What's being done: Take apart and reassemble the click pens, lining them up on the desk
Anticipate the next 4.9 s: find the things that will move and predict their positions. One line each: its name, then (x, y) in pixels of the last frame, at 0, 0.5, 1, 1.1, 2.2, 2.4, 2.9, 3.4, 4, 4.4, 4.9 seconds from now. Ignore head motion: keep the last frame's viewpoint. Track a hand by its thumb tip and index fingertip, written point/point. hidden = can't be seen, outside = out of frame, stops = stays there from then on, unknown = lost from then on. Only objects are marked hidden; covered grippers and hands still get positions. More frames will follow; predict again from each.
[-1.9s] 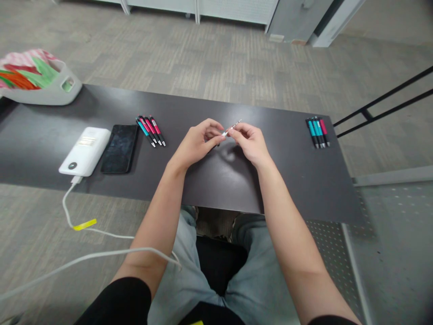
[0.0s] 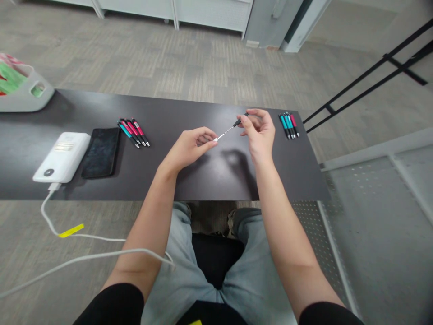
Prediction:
white click pen: (212, 142) (223, 144) (230, 145) (230, 146) (224, 144) (223, 144) (221, 144) (222, 144) (225, 143) (225, 140) (225, 144)
black pen grip section: (239, 121) (251, 125) (255, 127) (256, 128) (236, 143) stops
white ink refill: (225, 133) (236, 135) (242, 137) (243, 138) hidden hidden hidden hidden hidden hidden hidden
left hand: (219, 144)/(217, 143) (229, 147)/(227, 144) (237, 148)/(233, 146) (237, 149)/(233, 146) (229, 148)/(225, 145) (228, 148)/(224, 145) (227, 147)/(224, 145) (227, 148)/(223, 146) (229, 148)/(226, 145) (229, 143)/(226, 144) (227, 145)/(225, 149)
right hand: (238, 111)/(242, 112) (252, 117)/(255, 118) (259, 116)/(260, 116) (258, 119)/(260, 119) (237, 138)/(241, 146) (234, 135)/(242, 151) (234, 135)/(241, 149) (229, 141)/(241, 150) (236, 136)/(245, 152) (236, 133)/(244, 151) (232, 134)/(242, 152)

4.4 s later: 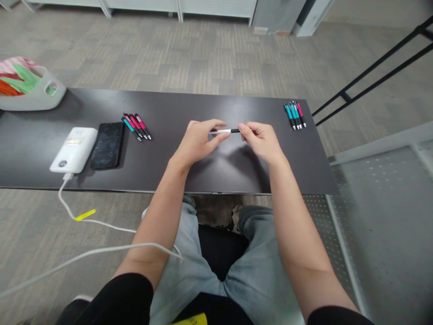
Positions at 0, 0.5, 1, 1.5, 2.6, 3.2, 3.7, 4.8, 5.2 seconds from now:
white click pen: (224, 131) (224, 135) (220, 134) (186, 117) (206, 128) (223, 132) (225, 135) (227, 132) (227, 131)
black pen grip section: (235, 131) (233, 134) (228, 133) (196, 110) (217, 125) (233, 132) stops
left hand: (228, 135)/(226, 136) (227, 136)/(225, 141) (222, 136)/(223, 137) (186, 122)/(191, 117) (205, 133)/(209, 129) (222, 135)/(224, 135) (228, 138)/(228, 136) (225, 133)/(227, 135) (225, 132)/(226, 134)
right hand: (233, 122)/(245, 142) (229, 124)/(242, 143) (221, 126)/(238, 143) (207, 131)/(213, 130) (223, 118)/(233, 116) (232, 121)/(239, 137) (237, 117)/(244, 140) stops

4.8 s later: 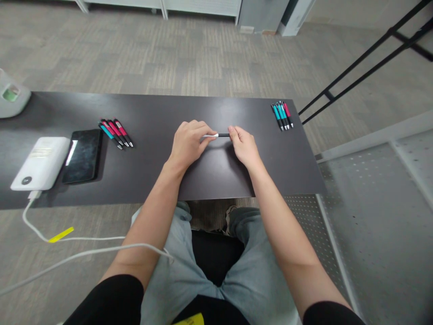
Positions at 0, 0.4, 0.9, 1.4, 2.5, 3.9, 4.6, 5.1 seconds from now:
white click pen: (214, 135) (215, 135) (217, 130) (223, 128) (272, 117) stops
black pen grip section: (224, 135) (224, 135) (219, 121) (225, 119) hidden (277, 125) stops
teal click pen: (108, 133) (108, 133) (108, 133) (108, 133) (108, 133) (108, 133) (108, 133) (115, 139)
black pen grip section: (117, 143) (117, 143) (117, 143) (117, 143) (117, 143) (117, 143) (117, 143) (122, 150)
left hand: (213, 136)/(215, 138) (213, 135)/(214, 137) (224, 134)/(217, 132) (221, 140)/(219, 128) (218, 140)/(217, 140) (232, 145)/(230, 145) (228, 137)/(226, 140) (225, 138)/(224, 139)
right hand: (223, 121)/(233, 141) (221, 120)/(233, 140) (212, 127)/(218, 125) (217, 126)/(225, 125) (276, 127)/(276, 129) (139, 130)/(138, 130) (127, 122)/(123, 117) (114, 126)/(110, 124)

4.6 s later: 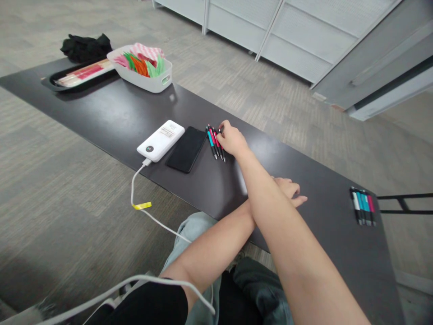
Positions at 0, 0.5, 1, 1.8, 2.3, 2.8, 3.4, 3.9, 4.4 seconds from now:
teal click pen: (210, 139) (212, 146) (213, 154) (333, 196) (334, 208) (333, 205) (321, 192) (324, 198) (316, 193)
black pen grip section: (214, 152) (214, 159) (214, 166) (314, 182) (331, 199) (339, 194) (322, 184) (319, 187) (310, 182)
left hand: (306, 199)/(295, 196) (305, 200)/(297, 196) (300, 202)/(294, 200) (301, 191)/(295, 174) (323, 185)/(311, 183) (325, 167)/(309, 176) (308, 162)/(303, 167) (319, 176)/(300, 173) (280, 161)/(281, 160)
right hand: (221, 135)/(217, 128) (211, 134)/(205, 128) (208, 138)/(207, 135) (355, 195)/(350, 201) (328, 200)/(310, 206) (333, 195)/(304, 205) (312, 185)/(302, 190) (303, 188)/(303, 187) (299, 186)/(299, 185)

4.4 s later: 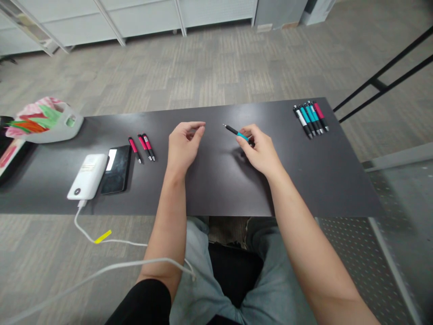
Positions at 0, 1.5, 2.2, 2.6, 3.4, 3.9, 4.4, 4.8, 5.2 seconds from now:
teal click pen: (244, 137) (225, 136) (236, 137) (235, 138) (237, 139) (237, 139) (239, 142) (242, 142) (243, 142)
black pen grip section: (232, 130) (215, 128) (222, 132) (224, 133) (224, 135) (223, 134) (213, 128) (194, 124) (212, 145)
left hand: (204, 127)/(206, 125) (223, 111)/(224, 124) (237, 119)/(226, 129) (236, 118)/(223, 130) (234, 119)/(222, 131) (231, 115)/(219, 130) (216, 106)/(210, 122) (196, 105)/(192, 118) (217, 139)/(213, 138)
right hand: (233, 139)/(237, 137) (217, 133)/(218, 145) (230, 134)/(230, 141) (228, 135)/(230, 143) (225, 138)/(229, 143) (224, 139)/(229, 140) (225, 139)/(228, 143) (228, 138)/(231, 142) (226, 136)/(232, 141)

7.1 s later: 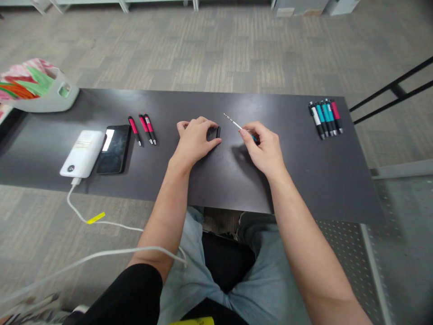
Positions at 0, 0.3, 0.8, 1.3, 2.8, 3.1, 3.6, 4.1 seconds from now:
teal click pen: (253, 137) (253, 137) (255, 136) (271, 135) (268, 127) (266, 127) (254, 134) (251, 138)
white ink refill: (234, 123) (234, 124) (235, 122) (252, 119) (238, 133) (236, 135) (231, 134) (228, 135)
left hand: (217, 140)/(219, 132) (228, 131)/(224, 120) (220, 101)/(215, 111) (225, 138)/(233, 132) (232, 140)/(226, 145) (232, 140)/(234, 140) (230, 142)/(237, 136) (227, 134)/(231, 130)
right hand: (234, 129)/(239, 137) (235, 130)/(239, 136) (241, 130)/(243, 136) (254, 128)/(257, 133) (258, 126)/(262, 119) (255, 126)/(261, 121) (249, 137)/(250, 134) (244, 139)/(250, 137)

